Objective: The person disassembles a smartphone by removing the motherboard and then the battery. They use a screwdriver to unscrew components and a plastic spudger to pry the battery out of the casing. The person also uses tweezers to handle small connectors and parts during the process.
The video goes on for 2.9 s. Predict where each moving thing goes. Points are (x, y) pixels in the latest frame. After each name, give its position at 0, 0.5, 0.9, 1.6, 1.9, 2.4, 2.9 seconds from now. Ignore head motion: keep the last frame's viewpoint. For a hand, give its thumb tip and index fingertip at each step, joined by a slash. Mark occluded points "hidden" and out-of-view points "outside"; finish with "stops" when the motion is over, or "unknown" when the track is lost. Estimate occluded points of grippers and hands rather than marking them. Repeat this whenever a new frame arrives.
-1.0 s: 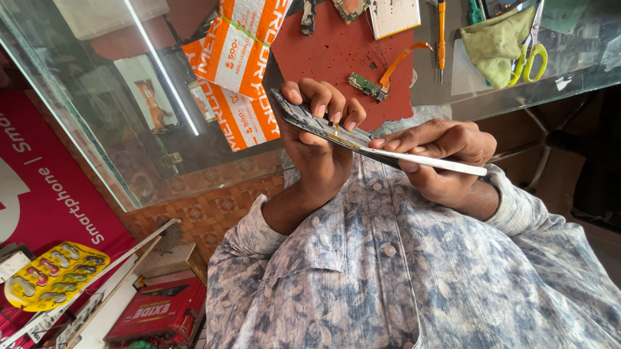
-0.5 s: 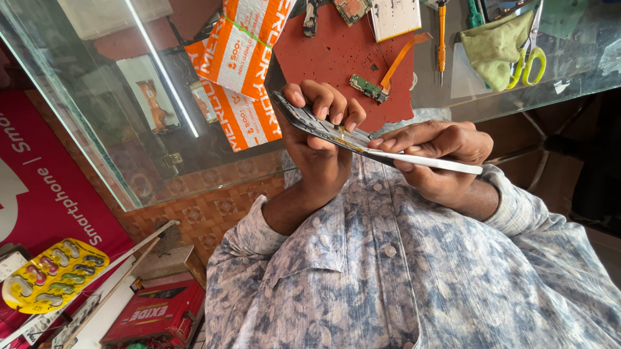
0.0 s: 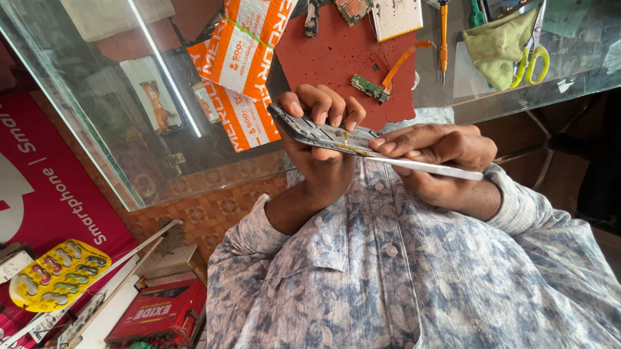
grey smartphone frame: (332, 134) (331, 136) (331, 139) (330, 139) (330, 139) (331, 134) (322, 102)
silver tweezers: (425, 167) (423, 170) (425, 166) (423, 171) (422, 170) (416, 162) (403, 111)
left hand: (319, 164)/(306, 111) (322, 168)/(305, 116) (325, 170)/(305, 119) (325, 173)/(305, 118) (325, 175)/(306, 120) (327, 168)/(307, 115) (328, 115)/(298, 84)
right hand: (400, 162)/(416, 158) (400, 166)/(413, 160) (402, 165)/(415, 160) (397, 166)/(410, 162) (398, 169)/(411, 163) (391, 161)/(406, 156) (382, 111)/(395, 117)

